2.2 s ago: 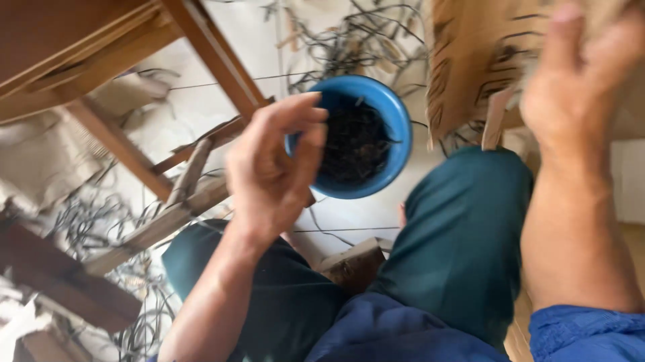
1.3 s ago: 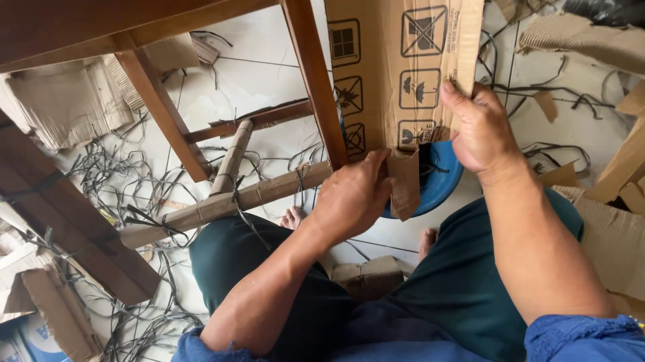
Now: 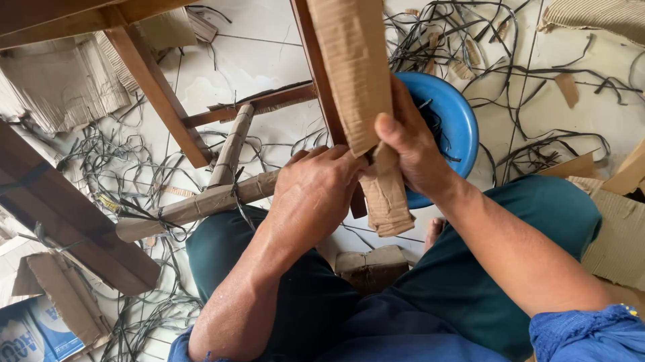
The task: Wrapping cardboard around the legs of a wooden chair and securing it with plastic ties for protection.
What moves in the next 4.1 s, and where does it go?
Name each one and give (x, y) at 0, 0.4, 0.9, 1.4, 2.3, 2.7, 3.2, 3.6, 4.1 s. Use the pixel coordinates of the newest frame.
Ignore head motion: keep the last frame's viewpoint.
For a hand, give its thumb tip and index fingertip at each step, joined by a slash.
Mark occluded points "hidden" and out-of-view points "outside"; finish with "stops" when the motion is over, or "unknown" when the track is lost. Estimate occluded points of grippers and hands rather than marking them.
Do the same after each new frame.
brown printed cardboard sheet: (361, 96) (332, 86) (332, 93) (330, 99) (344, 114) (342, 117) (342, 122) (344, 116) (345, 115)
left hand: (353, 172)/(358, 169) (312, 151)/(305, 152) (319, 69)/(299, 63) (341, 63)/(319, 69) (357, 33)/(330, 24) (354, 43)/(338, 34) (353, 40)/(351, 58) (319, 33)/(341, 50) (294, 31)/(341, 56)
right hand: (379, 118)/(374, 65) (325, 122)/(339, 73) (323, 110)/(332, 54) (315, 119)/(344, 54) (329, 147)/(340, 106) (330, 161)/(326, 129) (325, 179)/(335, 137) (332, 168)/(334, 138) (333, 167)/(333, 134)

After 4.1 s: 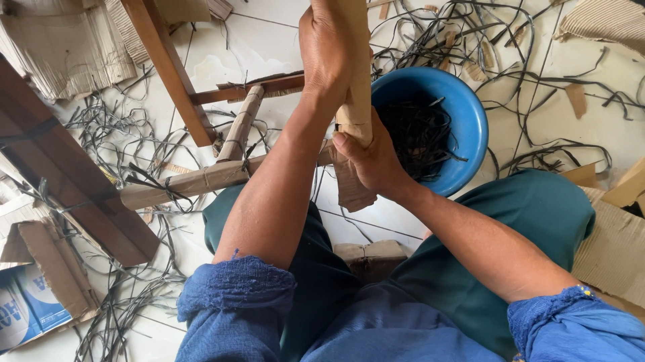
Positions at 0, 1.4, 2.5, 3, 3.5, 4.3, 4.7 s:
brown printed cardboard sheet: (357, 85) (353, 93) (354, 97) (348, 78) (345, 72) (346, 68) (350, 79)
black plastic tie strip: hidden (427, 107) (437, 73) (366, 39) (294, 2) (327, 18) outside
left hand: outside/(359, 25) (325, 16)/(353, 42) (316, 15)/(359, 48) (303, 8)/(349, 28) (303, 3)/(324, 18) (317, 15)/outside (354, 5)/outside
right hand: (340, 139)/(341, 107) (418, 131)/(413, 135) (438, 75)/(427, 77) (357, 37)/(346, 38) (360, 21)/(354, 31) (340, 27)/outside (357, 11)/outside

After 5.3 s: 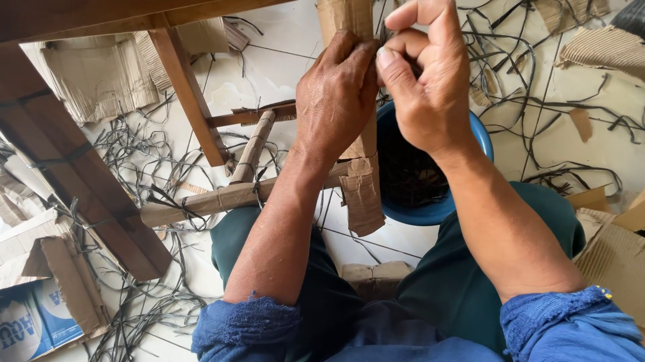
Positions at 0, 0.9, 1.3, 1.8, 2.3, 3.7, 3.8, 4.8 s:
black plastic tie strip: (379, 48) (375, 43) (369, 48) (368, 42) (368, 45) (368, 72) (368, 72) (371, 59)
left hand: (373, 61)/(376, 49) (376, 49)/(365, 72) (369, 40)/(361, 67) (375, 43)/(360, 66) (362, 35)/(358, 54) (375, 86)/(364, 64) (370, 82)/(364, 64) (358, 55)/(353, 68)
right hand: (385, 56)/(395, 19) (414, 21)/(403, 37) (385, 58)/(388, 42) (369, 54)/(375, 51) (370, 58)/(383, 52) (381, 52)/(373, 74) (381, 52)/(373, 71) (392, 38)/(396, 60)

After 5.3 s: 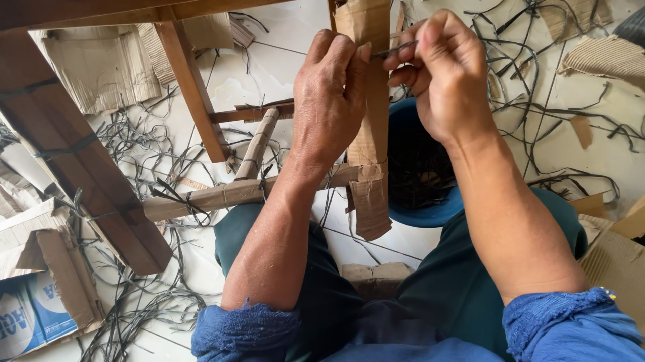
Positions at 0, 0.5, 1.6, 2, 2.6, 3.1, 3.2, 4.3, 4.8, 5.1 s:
brown printed cardboard sheet: (371, 119) (371, 119) (371, 119) (371, 119) (371, 119) (371, 119) (371, 119) (380, 126) stops
black plastic tie strip: (383, 54) (380, 54) (374, 60) (372, 62) (373, 64) (373, 68) (373, 68) (388, 69) stops
left hand: (362, 49)/(358, 65) (356, 47)/(351, 67) (345, 44)/(355, 66) (343, 47)/(355, 66) (343, 49)/(358, 67) (349, 51)/(359, 71) (351, 51)/(360, 74) (384, 40)/(379, 55) (388, 46)/(387, 67) (391, 53)/(385, 66)
right hand: (418, 34)/(417, 45) (438, 18)/(427, 36) (431, 20)/(417, 40) (420, 28)/(413, 48) (425, 22)/(418, 53) (408, 32)/(402, 57) (407, 33)/(401, 57) (409, 40)/(397, 60) (416, 40)/(400, 58) (416, 32)/(405, 53)

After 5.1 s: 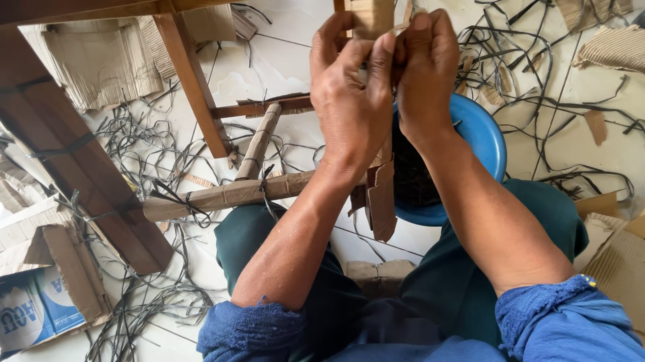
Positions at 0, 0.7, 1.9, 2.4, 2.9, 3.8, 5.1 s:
brown printed cardboard sheet: (384, 123) (384, 119) (369, 112) stops
black plastic tie strip: (395, 62) (397, 61) (375, 48) (372, 50) (370, 52) (374, 52) (383, 51)
left hand: (393, 43)/(388, 57) (404, 50)/(400, 51) (320, 22)/(339, 47) (322, 25)/(340, 49) (319, 28)/(331, 53) (321, 24)/(334, 51) (377, 65)/(379, 44)
right hand: (421, 20)/(408, 43) (416, 23)/(405, 40) (442, 7)/(432, 31) (431, 11)/(430, 37) (389, 67)/(393, 78) (433, 18)/(423, 47) (442, 17)/(425, 43)

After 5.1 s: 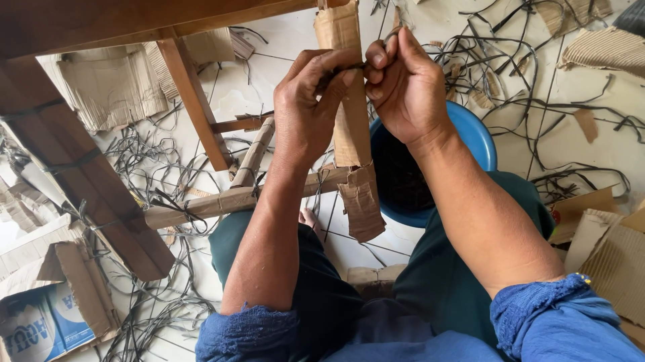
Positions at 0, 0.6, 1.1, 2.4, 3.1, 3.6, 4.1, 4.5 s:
black plastic tie strip: (359, 65) (363, 70) (364, 64) (358, 67) (375, 69) (358, 55) (355, 57) (349, 56)
left hand: (354, 78)/(353, 59) (355, 70)/(361, 72) (358, 59)/(363, 55) (358, 82)/(364, 64) (368, 85)/(373, 76) (358, 68)/(351, 80) (355, 66)/(354, 70) (350, 62)/(349, 69)
right hand: (410, 32)/(396, 55) (406, 32)/(392, 54) (377, 37)/(383, 66) (360, 71)/(365, 81) (359, 50)/(359, 59) (377, 54)/(371, 55) (374, 52)/(373, 54) (358, 65)/(364, 62)

